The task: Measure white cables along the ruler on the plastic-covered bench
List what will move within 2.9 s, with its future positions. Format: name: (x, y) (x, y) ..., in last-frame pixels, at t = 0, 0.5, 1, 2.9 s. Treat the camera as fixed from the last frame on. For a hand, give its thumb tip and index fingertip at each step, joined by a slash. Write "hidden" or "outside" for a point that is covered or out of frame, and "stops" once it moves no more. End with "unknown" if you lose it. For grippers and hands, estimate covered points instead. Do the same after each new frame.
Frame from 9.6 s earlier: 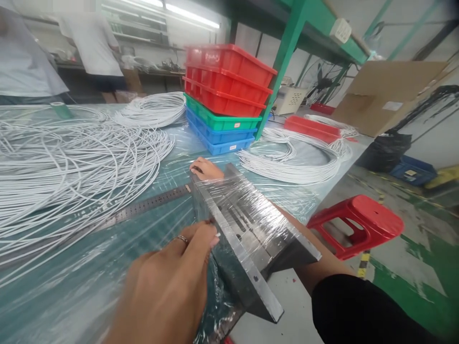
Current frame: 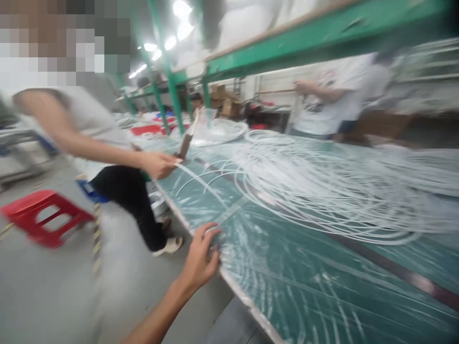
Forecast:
white cable: hidden hidden outside (259, 221)

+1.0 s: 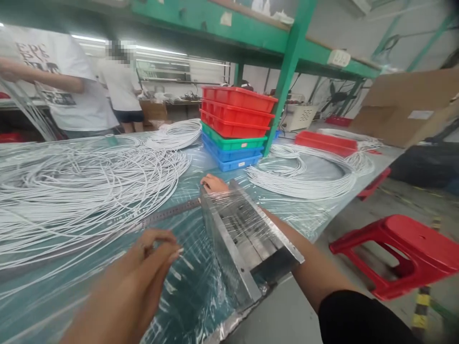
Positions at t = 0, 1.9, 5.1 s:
white cable: (179, 251) outside outside
left hand: (178, 249)/(185, 246) (231, 251)/(223, 241) (226, 237)/(223, 239)

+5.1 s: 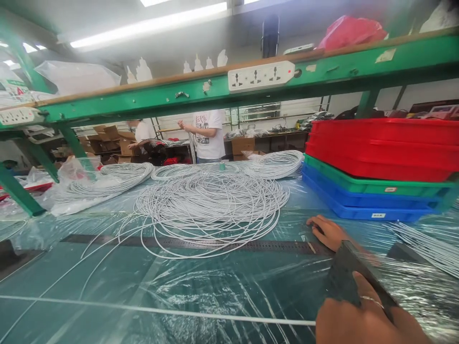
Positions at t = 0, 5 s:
left hand: (384, 329)/(368, 324) (227, 312)/(244, 304)
right hand: (313, 225)/(307, 224) (309, 233)/(299, 227)

